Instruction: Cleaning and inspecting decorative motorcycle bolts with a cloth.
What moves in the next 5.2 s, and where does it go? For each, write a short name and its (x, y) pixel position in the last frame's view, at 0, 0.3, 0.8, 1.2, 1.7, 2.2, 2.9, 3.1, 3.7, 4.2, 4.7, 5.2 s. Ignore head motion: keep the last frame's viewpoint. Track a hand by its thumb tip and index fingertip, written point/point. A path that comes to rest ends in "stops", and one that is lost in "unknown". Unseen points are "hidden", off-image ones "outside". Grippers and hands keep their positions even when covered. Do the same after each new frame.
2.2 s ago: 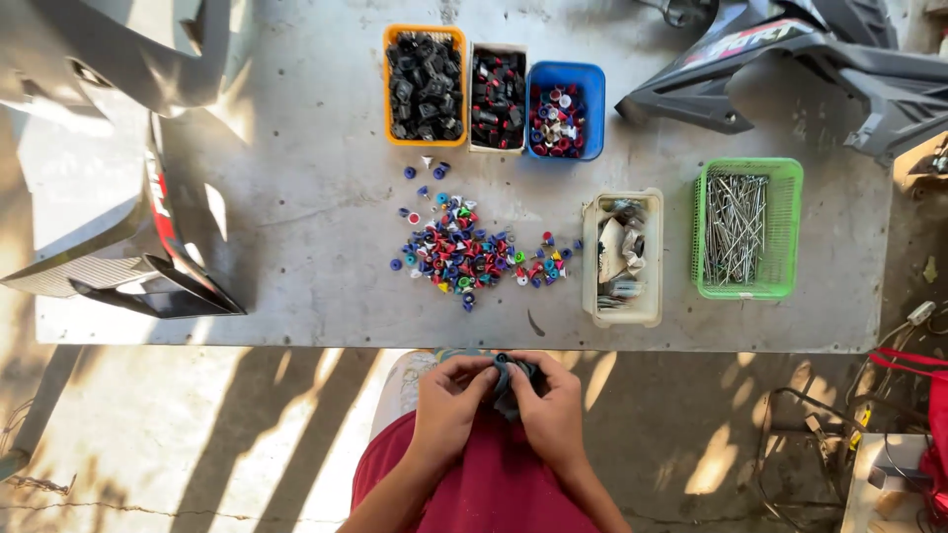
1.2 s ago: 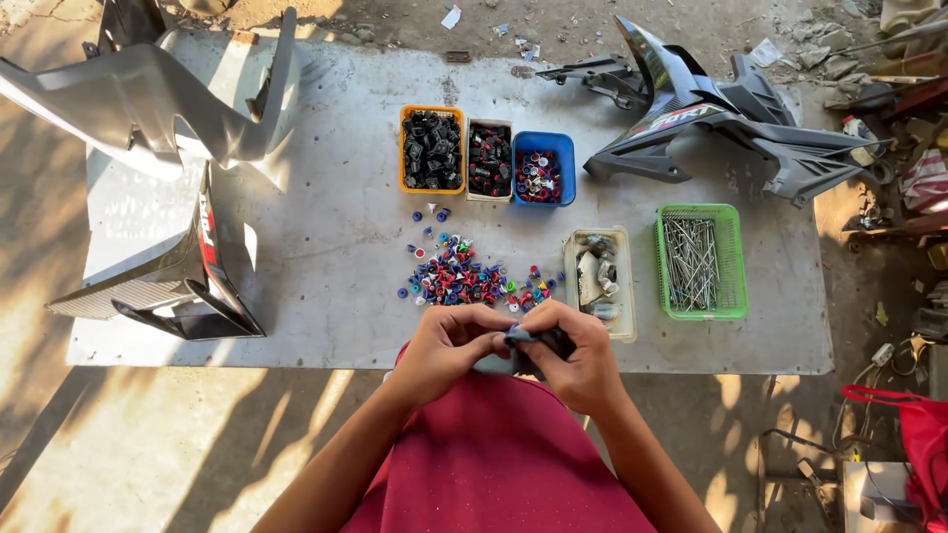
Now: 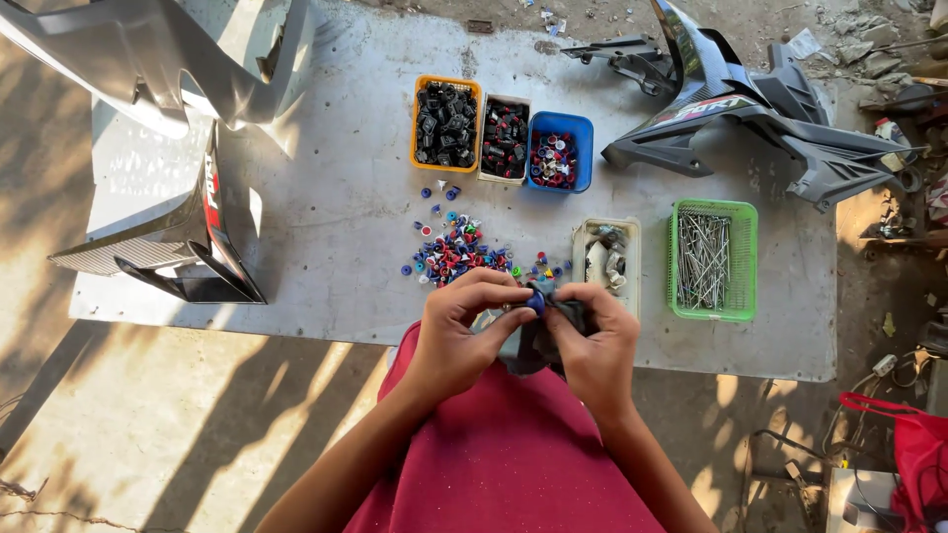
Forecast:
grey-blue cloth: (533, 338) (538, 351) (523, 344) (543, 332) (521, 333) (519, 333) (515, 302) (517, 308) (516, 319) (515, 309) (498, 285) (472, 273)
blue decorative bolt: (535, 302) (539, 303) (542, 307) (522, 311) (497, 319) (496, 326) (516, 202) (521, 170) hidden hidden hidden hidden
dark blue decorative bolt: hidden hidden hidden hidden hidden hidden hidden hidden hidden (477, 235) (491, 267) (481, 253)
left hand: (533, 311)/(532, 289) (538, 308)/(539, 292) (543, 312)/(545, 303) (520, 313)/(528, 308) (501, 334)/(506, 323) (499, 339)/(495, 317) (532, 210)/(516, 213) (535, 175)/(523, 182) (487, 255)/(487, 235) (483, 239)/(483, 234) (492, 269)/(493, 267) (469, 267)/(469, 262)
right hand: (545, 309)/(554, 306) (557, 317)/(545, 304) (521, 336)/(542, 294) (536, 325)/(536, 305) (520, 320)/(512, 314) (518, 319)/(511, 312) (540, 273)/(508, 272) (522, 296)/(518, 297) (536, 309)/(530, 306) (536, 301)/(527, 298) (505, 287)/(503, 268) (481, 261)/(487, 257)

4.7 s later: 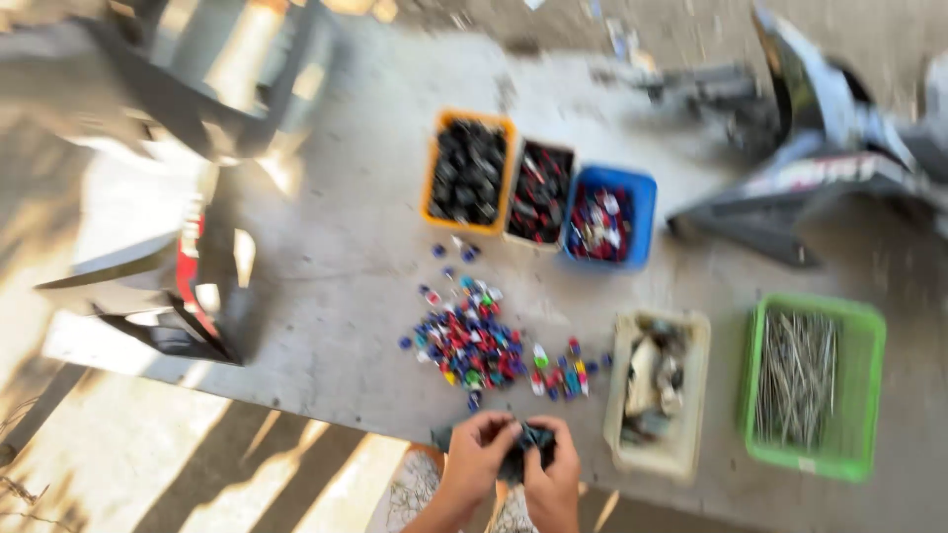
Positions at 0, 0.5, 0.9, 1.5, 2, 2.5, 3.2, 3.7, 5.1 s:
grey-blue cloth: (521, 449) (487, 438) outside outside outside outside outside outside outside
dark blue decorative bolt: (514, 429) (497, 441) (477, 454) (514, 485) outside (472, 521) outside hidden outside
left hand: (514, 434)/(517, 426) (483, 435)/(485, 423) (463, 462)/(477, 438) (502, 511)/(518, 487) (494, 532)/(512, 502) outside/(475, 514) outside outside/(440, 526) outside
right hand: (531, 452)/(530, 425) (501, 425)/(509, 418) outside/(479, 524) outside (596, 508)/(603, 474) outside outside outside outside

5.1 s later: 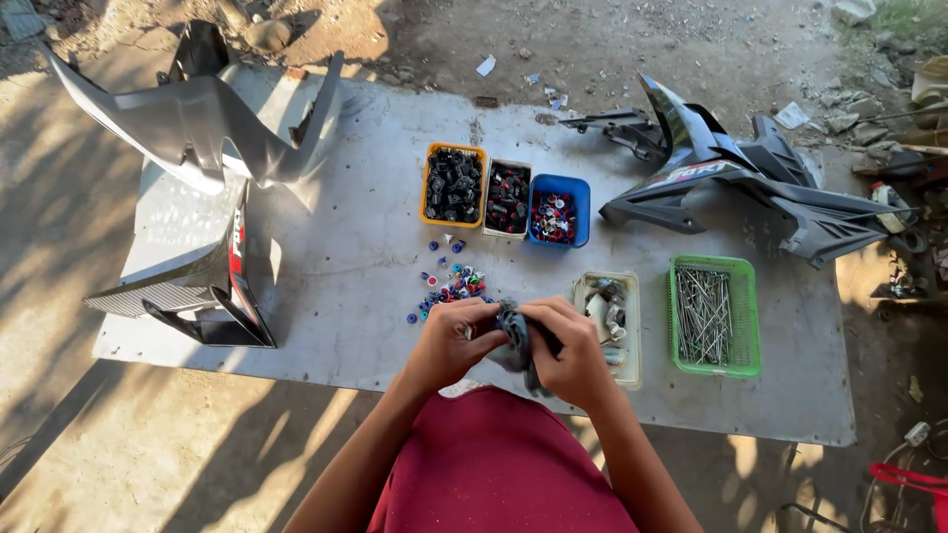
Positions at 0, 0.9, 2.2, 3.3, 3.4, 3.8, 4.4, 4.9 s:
grey-blue cloth: (517, 343) (505, 368) (533, 310) (528, 340) (526, 339) (537, 334) (517, 350) (499, 332)
dark blue decorative bolt: (501, 315) (512, 335) (521, 278) hidden hidden hidden hidden hidden
silver-white decorative bolt: hidden hidden hidden (510, 316) (508, 310) (527, 322) (517, 299) (504, 269)
left hand: (513, 333)/(512, 312) (510, 339)/(504, 344) (529, 285)/(527, 283) (504, 321)/(508, 307) (504, 314)/(505, 308) (521, 328)/(532, 316) (499, 338)/(510, 321) (500, 286)/(505, 264)
right hand: (530, 326)/(512, 314) (527, 361)/(513, 346) (566, 304)/(569, 292) (546, 361)/(555, 338) (543, 358)/(553, 337) (540, 340)/(545, 324) (522, 330)/(513, 322) (515, 298)/(505, 284)

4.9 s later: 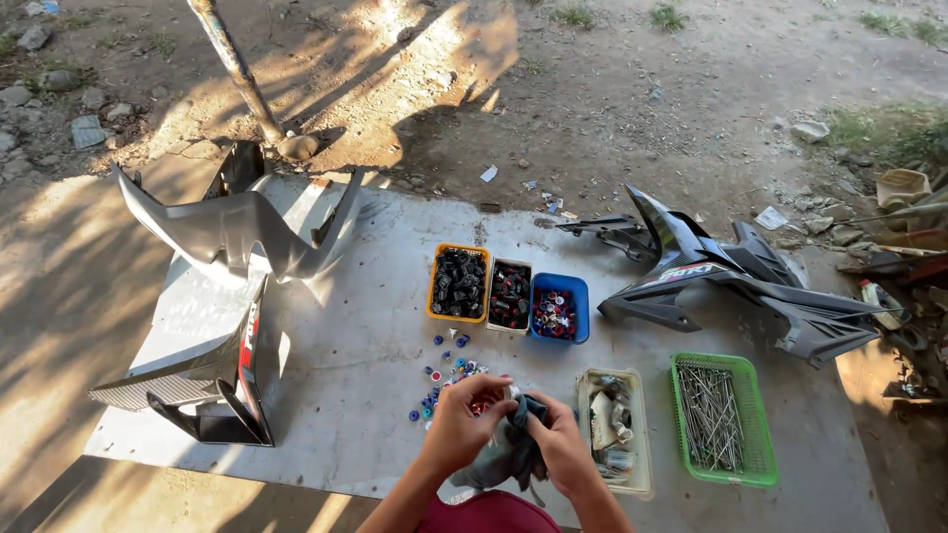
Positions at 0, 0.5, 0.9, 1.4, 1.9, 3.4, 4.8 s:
grey-blue cloth: (507, 450) (520, 453) (525, 435) (524, 454) (512, 462) (526, 460) (531, 440)
silver-white decorative bolt: (512, 392) (519, 403) (503, 406) (506, 415) (524, 434) (515, 420) (536, 345)
left hand: (508, 409)/(513, 387) (519, 419)/(523, 395) (508, 420)/(516, 400) (509, 427)/(515, 412) (516, 438)/(520, 424) (513, 414)/(507, 435) (532, 346)/(529, 341)
right hand: (523, 414)/(512, 399) (517, 425)/(504, 415) (542, 420)/(539, 408) (537, 439)/(533, 426) (517, 445)/(515, 427) (533, 455)/(528, 438) (555, 459)/(566, 457)

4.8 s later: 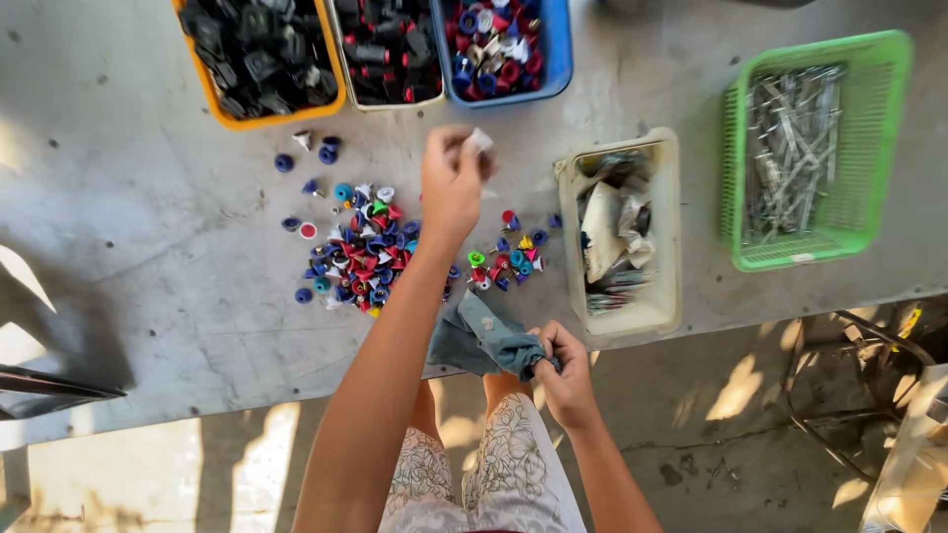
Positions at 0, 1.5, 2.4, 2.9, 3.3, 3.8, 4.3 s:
grey-blue cloth: (489, 341) (440, 459) outside outside outside (473, 514) outside
blue decorative bolt: (512, 225) (433, 467) outside (381, 506) (422, 517) outside outside
left hand: (471, 146)/(464, 133) (437, 486)/(440, 459) outside outside/(383, 525) outside outside outside
right hand: (529, 365)/(547, 363) (445, 502)/(440, 501) outside outside outside/(458, 528) (515, 471)/(467, 421) outside

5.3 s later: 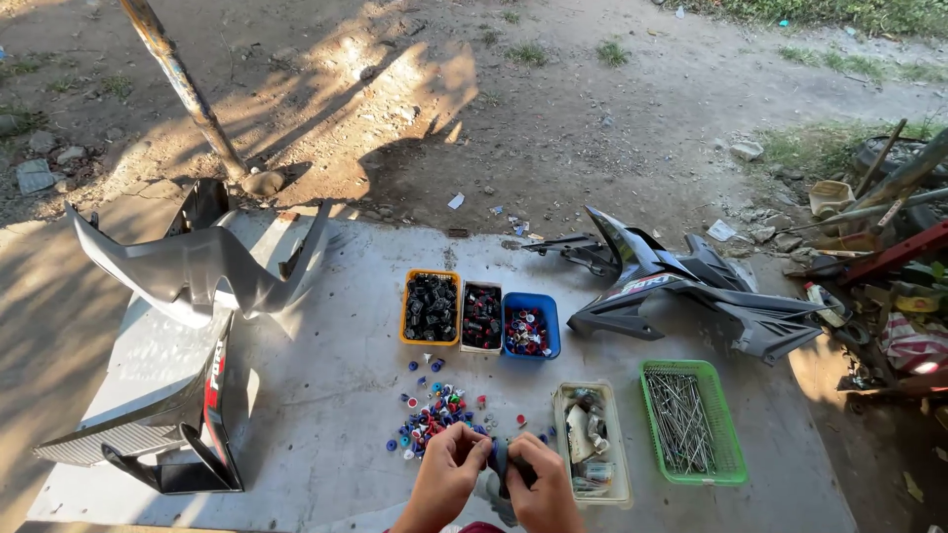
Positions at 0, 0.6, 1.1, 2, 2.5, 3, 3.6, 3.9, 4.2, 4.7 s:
grey-blue cloth: (504, 477) (499, 476) (491, 477) (500, 488) (514, 511) (498, 455) (511, 463) (515, 478) (493, 514) (505, 486)
blue decorative bolt: (490, 443) (484, 443) (480, 436) (486, 468) (492, 445) (498, 421) (490, 368) hidden hidden hidden
left hand: (487, 448)/(488, 455) (486, 450)/(487, 445) (475, 483)/(476, 434) (479, 479)/(485, 466) (490, 512)/(508, 492) (487, 421)/(495, 434) (501, 367)/(494, 368) (469, 410)/(467, 409) (446, 463)/(442, 446) (449, 478)/(450, 465)
right hand: (510, 477)/(509, 471) (513, 466)/(509, 440) (494, 482)/(495, 460) (499, 490)/(501, 475) (519, 517)/(501, 502) (518, 451)/(511, 427) (525, 466)/(531, 460) (515, 490)/(513, 500) outside (508, 503)/(506, 498)

